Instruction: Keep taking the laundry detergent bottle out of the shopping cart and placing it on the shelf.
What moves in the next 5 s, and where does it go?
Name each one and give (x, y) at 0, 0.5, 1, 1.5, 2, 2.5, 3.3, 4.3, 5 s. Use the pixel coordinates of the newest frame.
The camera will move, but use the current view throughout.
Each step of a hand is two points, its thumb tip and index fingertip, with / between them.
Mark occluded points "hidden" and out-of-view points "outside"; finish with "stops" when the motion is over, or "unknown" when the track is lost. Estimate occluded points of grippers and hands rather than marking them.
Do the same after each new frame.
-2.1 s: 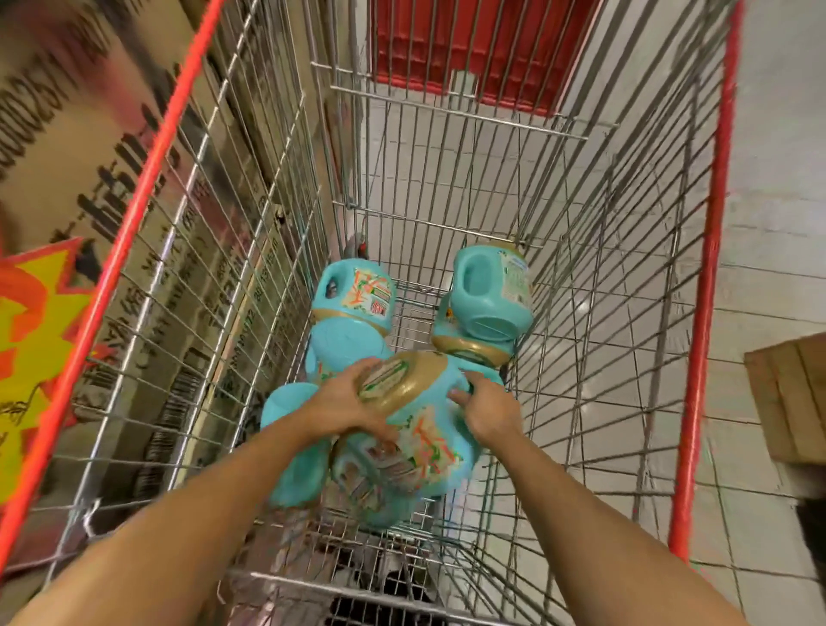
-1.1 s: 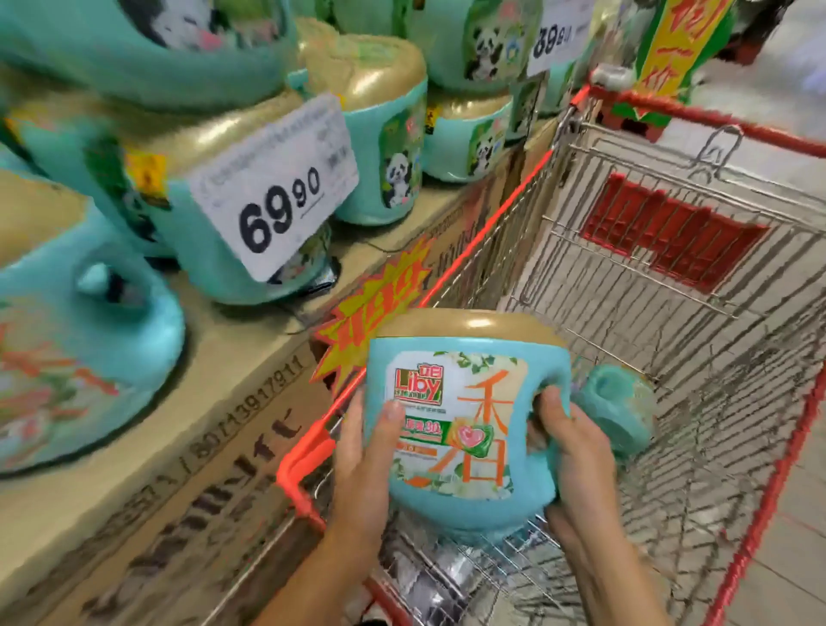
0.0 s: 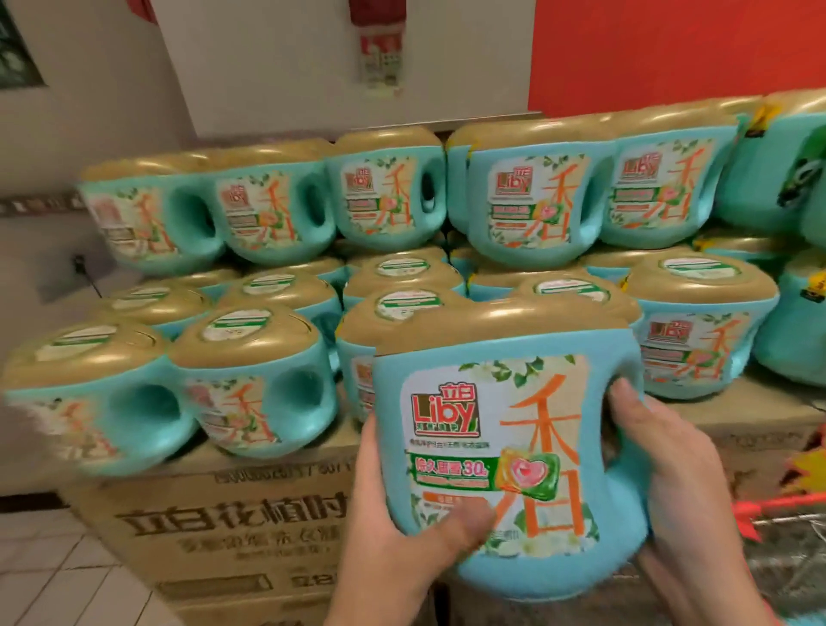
teal detergent bottle with gold lid: (510, 445) (364, 259) (368, 201) (381, 198) (391, 196) (392, 198) (404, 208) hidden hidden
left hand: (514, 546)/(429, 394) (346, 314)/(304, 247) (363, 243)/(325, 193) (367, 233)/(332, 192) (376, 235)/(340, 190) (376, 237)/(331, 197) (573, 507)/(581, 489) outside outside
right hand: (612, 400)/(571, 398) (448, 204)/(440, 232) (389, 227)/(422, 175) (394, 217)/(459, 165) (412, 281)/(435, 259) (416, 352)/(424, 289) (803, 619)/(797, 612) unknown

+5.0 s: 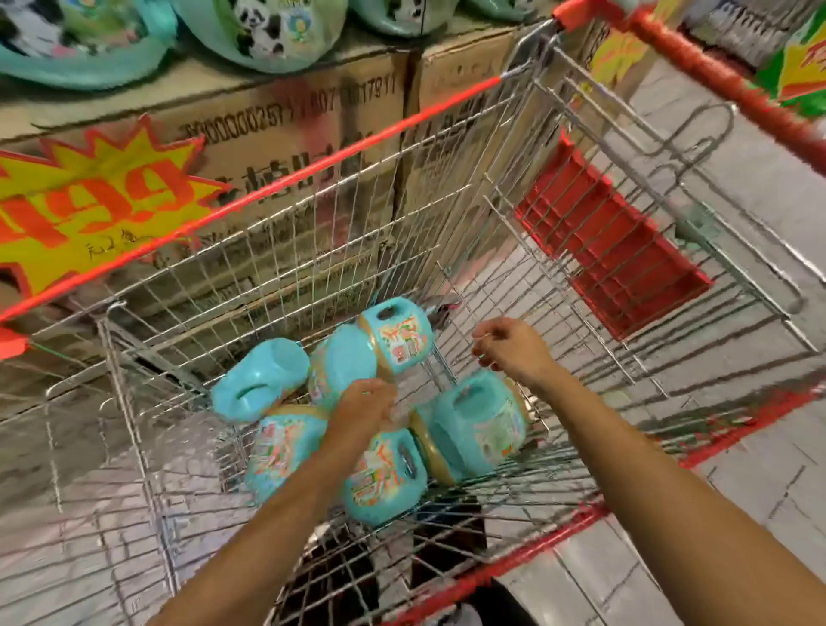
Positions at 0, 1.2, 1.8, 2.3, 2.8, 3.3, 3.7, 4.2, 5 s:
teal detergent bottle with gold lid: (480, 418) (466, 412) (425, 334) (395, 313) (421, 368) (389, 390) outside hidden hidden
left hand: (394, 385)/(393, 393) (476, 440)/(424, 408) (393, 328)/(357, 308) (403, 350)/(312, 282) (352, 337)/(394, 341) (373, 428)/(237, 403) outside unknown
right hand: (483, 344)/(474, 342) (466, 383)/(459, 370) (441, 286)/(446, 286) (463, 219)/(418, 262) (421, 280)/(443, 296) (409, 356)/(367, 279) outside/(44, 586) unknown

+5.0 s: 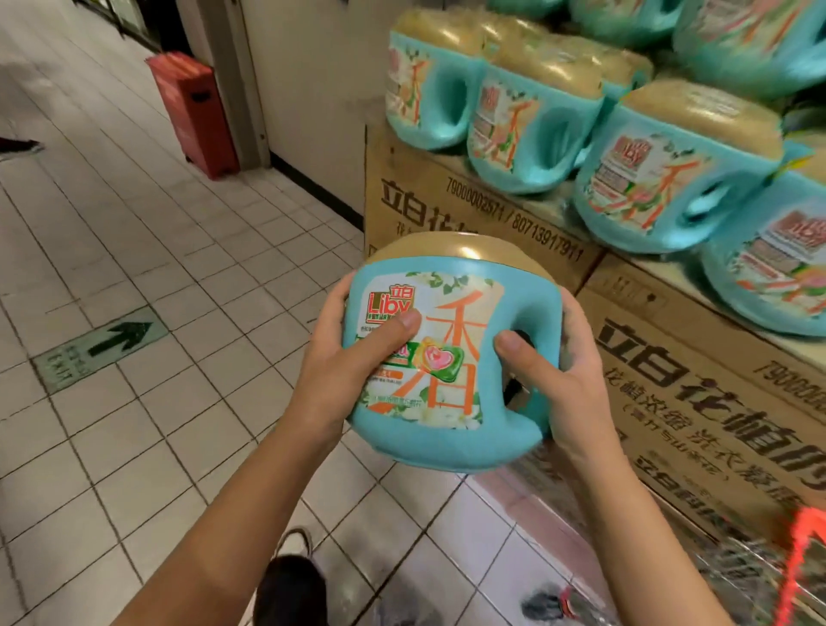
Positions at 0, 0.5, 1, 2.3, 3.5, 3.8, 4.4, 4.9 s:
teal detergent bottle with gold lid: (452, 351) (442, 105) outside outside outside outside hidden hidden
left hand: (413, 328)/(384, 279) (413, 70)/(418, 28) outside outside outside (494, 207)/(502, 203) (469, 528)/(478, 540) outside
right hand: (498, 347)/(514, 293) (487, 97)/(553, 62) outside outside (640, 82)/(645, 61) (535, 319)/(537, 300) outside outside

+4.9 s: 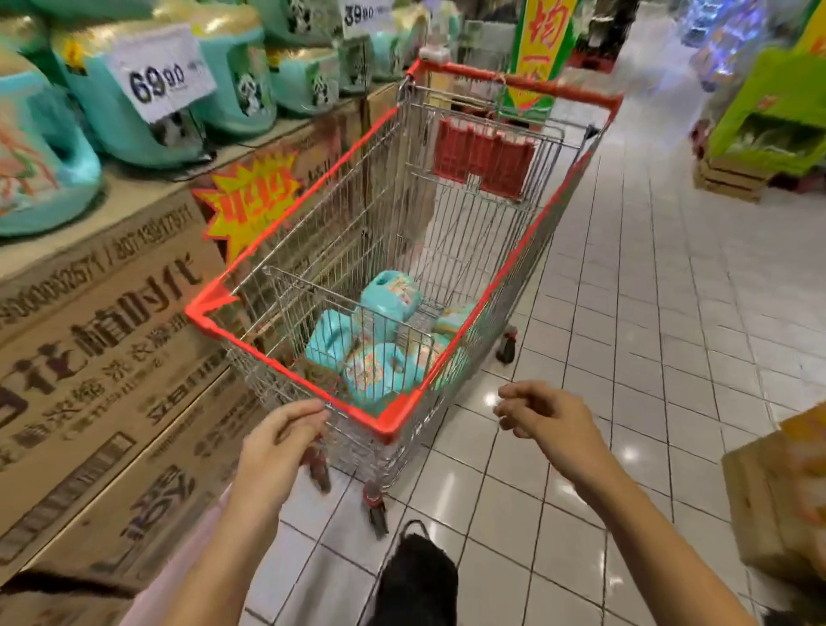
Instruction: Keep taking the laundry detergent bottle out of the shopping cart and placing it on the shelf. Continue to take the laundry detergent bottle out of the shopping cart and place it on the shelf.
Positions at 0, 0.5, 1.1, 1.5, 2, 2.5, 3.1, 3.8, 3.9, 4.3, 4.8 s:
teal detergent bottle with gold lid: (374, 316) (374, 316) (374, 316) (378, 315) (390, 314) (404, 248) (411, 202) (410, 273) (409, 304) (410, 489) outside
left hand: (322, 410)/(328, 396) (362, 240)/(365, 231) (373, 299)/(377, 293) (375, 322)/(394, 317) (390, 303)/(398, 311) (406, 240)/(407, 242) (426, 200)/(396, 203) (438, 273)/(417, 274) (448, 311)/(423, 302) (478, 577)/(446, 514) unknown
right hand: (506, 395)/(497, 386) (473, 201)/(465, 197) (390, 247)/(393, 244) (356, 295)/(362, 294) (378, 290)/(384, 291) (415, 225)/(411, 234) (428, 175)/(432, 184) (386, 230)/(399, 237) (379, 250)/(395, 256) (387, 407)/(372, 414) outside

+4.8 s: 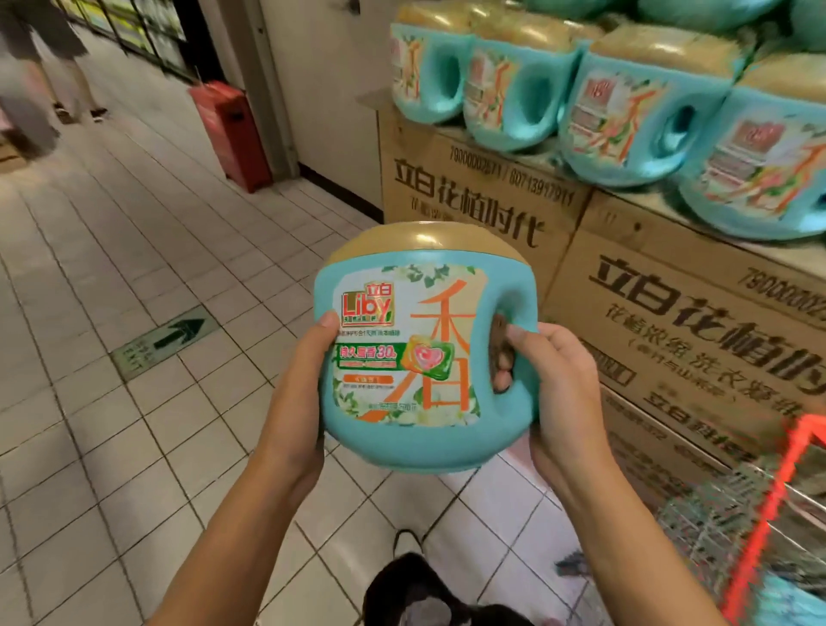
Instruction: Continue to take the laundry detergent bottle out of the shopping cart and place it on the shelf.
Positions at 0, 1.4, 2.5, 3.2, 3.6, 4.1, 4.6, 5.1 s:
teal detergent bottle with gold lid: (426, 346) outside outside outside outside outside outside hidden
left hand: (336, 304)/(382, 303) outside outside outside outside (362, 24)/(360, 11) (371, 202)/(378, 202) (401, 369)/(405, 372)
right hand: (504, 317)/(506, 322) outside outside (397, 24)/outside (392, 17)/outside (420, 64)/(422, 57) (390, 272)/(385, 259) (371, 492)/(375, 478)

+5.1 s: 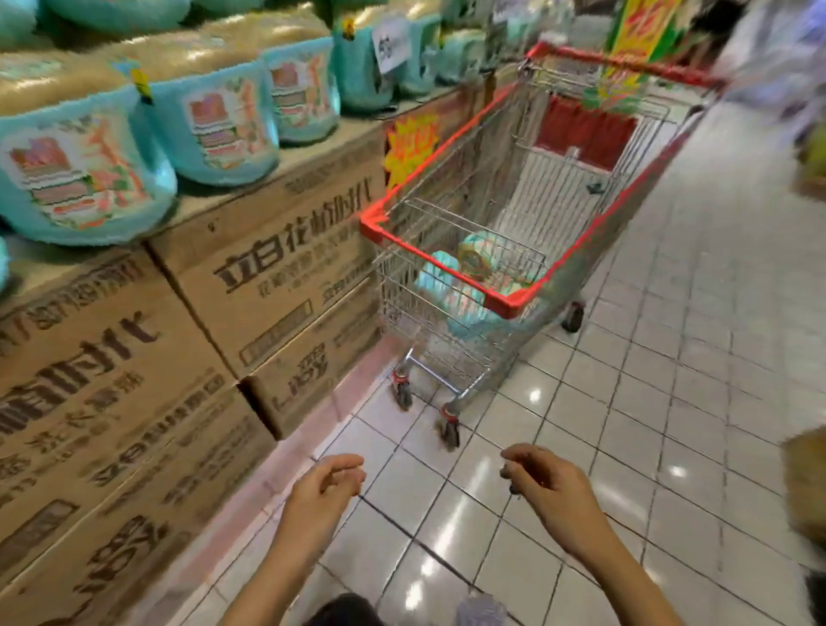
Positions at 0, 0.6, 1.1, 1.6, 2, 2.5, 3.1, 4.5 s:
teal detergent bottle with gold lid: hidden (545, 281) (545, 281) (545, 281) (545, 281) (543, 278) (536, 289) (517, 206)
left hand: (358, 475)/(366, 466) (503, 262)/(512, 253) (538, 180)/(544, 173) (533, 193)/(537, 188) (525, 244)/(531, 240) (556, 277)/(556, 287) (549, 287)/(543, 296) (515, 189)/(500, 209)
right hand: (503, 467)/(497, 462) (619, 311)/(615, 302) (631, 169)/(627, 162) (571, 165)/(566, 167) (541, 213)/(543, 218) (543, 257)/(528, 256) (536, 275)/(518, 273) (530, 182)/(516, 195)

